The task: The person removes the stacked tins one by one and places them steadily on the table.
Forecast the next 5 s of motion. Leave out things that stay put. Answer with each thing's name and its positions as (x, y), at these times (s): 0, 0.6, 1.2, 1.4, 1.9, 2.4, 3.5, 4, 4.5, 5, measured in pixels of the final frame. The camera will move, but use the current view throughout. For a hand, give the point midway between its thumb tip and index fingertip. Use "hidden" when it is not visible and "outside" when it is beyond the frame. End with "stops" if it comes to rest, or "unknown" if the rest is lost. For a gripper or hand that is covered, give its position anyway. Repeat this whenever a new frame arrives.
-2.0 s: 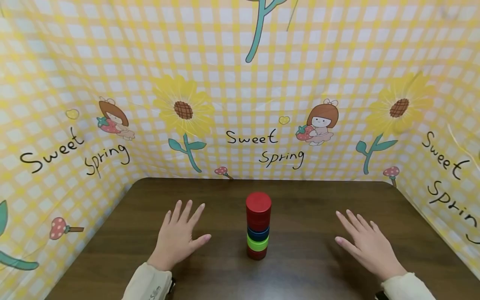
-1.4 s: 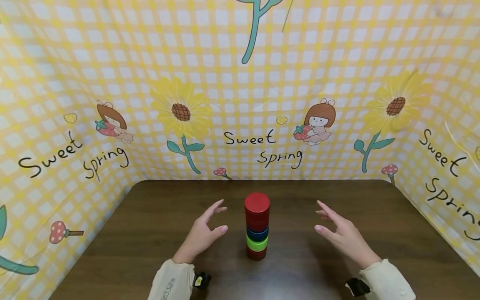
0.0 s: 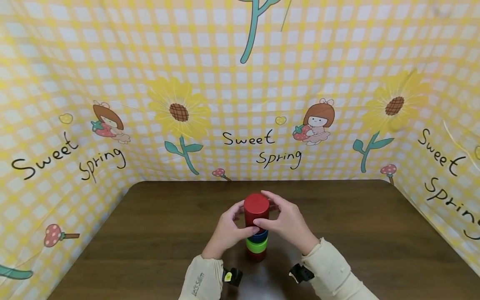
red round tin: (257, 207) (257, 208) (269, 206) (274, 205) (290, 210) (302, 216) (309, 229) (305, 237) (303, 239) (301, 244)
right hand: (249, 204) (249, 206) (260, 204) (266, 204) (280, 208) (293, 214) (300, 227) (295, 234) (293, 237) (290, 241)

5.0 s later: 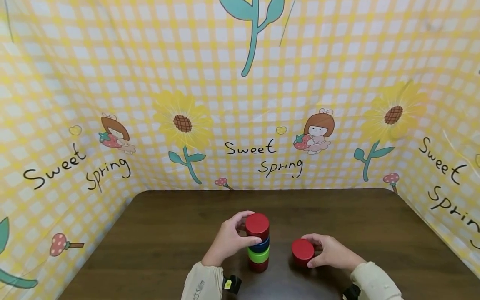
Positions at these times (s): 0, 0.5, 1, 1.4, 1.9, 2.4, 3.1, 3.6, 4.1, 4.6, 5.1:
left hand: (250, 223) (250, 223) (250, 223) (250, 223) (251, 223) (251, 223) (248, 227) (251, 230) (252, 233) stops
right hand: (293, 249) (295, 252) (297, 255) (301, 256) (303, 256) (308, 251) (298, 231) (269, 216) (254, 219) (247, 223) (248, 225)

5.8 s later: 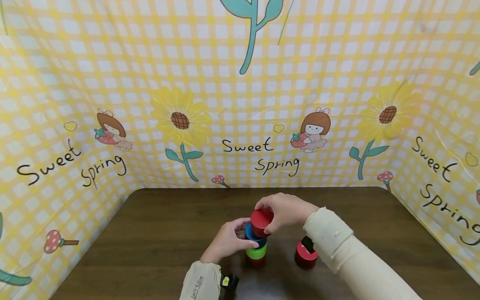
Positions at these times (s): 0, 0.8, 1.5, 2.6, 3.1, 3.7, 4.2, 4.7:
red round tin: (262, 223) (280, 223) (306, 228) (329, 234) (332, 240) (333, 244) (333, 246) (333, 249)
right hand: (253, 221) (271, 221) (296, 227) (319, 233) (320, 238) (321, 243) (322, 246) (322, 248)

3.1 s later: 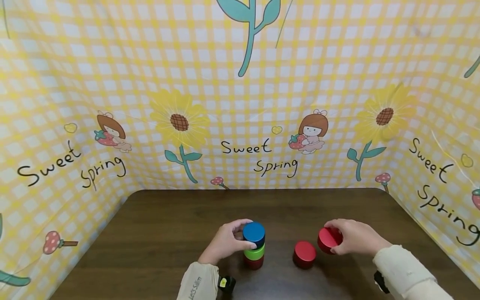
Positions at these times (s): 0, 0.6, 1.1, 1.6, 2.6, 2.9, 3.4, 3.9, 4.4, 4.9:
red round tin: (330, 240) (330, 243) (328, 245) (327, 248) (325, 252) (324, 252) (327, 252) stops
right hand: (318, 238) (319, 244) (320, 246) (320, 248) (319, 253) (318, 253) (319, 252) (318, 241) (294, 231) (272, 228)

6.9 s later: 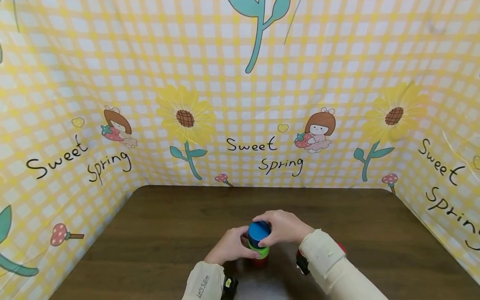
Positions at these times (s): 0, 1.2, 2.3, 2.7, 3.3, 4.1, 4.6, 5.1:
blue round tin: (259, 233) (272, 231) (300, 228) (306, 230) (319, 230) (333, 232) (343, 233) (353, 236)
right hand: (247, 231) (260, 229) (287, 225) (293, 227) (305, 227) (319, 229) (328, 231) (338, 233)

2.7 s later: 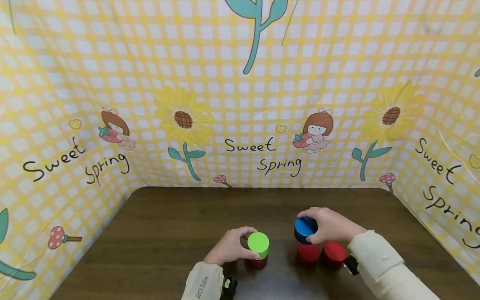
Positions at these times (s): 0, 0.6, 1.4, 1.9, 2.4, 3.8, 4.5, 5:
blue round tin: (305, 230) (318, 229) (331, 232) (341, 233) (352, 235) (361, 246) (360, 248) (356, 248)
right hand: (292, 228) (303, 227) (317, 229) (327, 231) (336, 232) (346, 242) (345, 244) (342, 244)

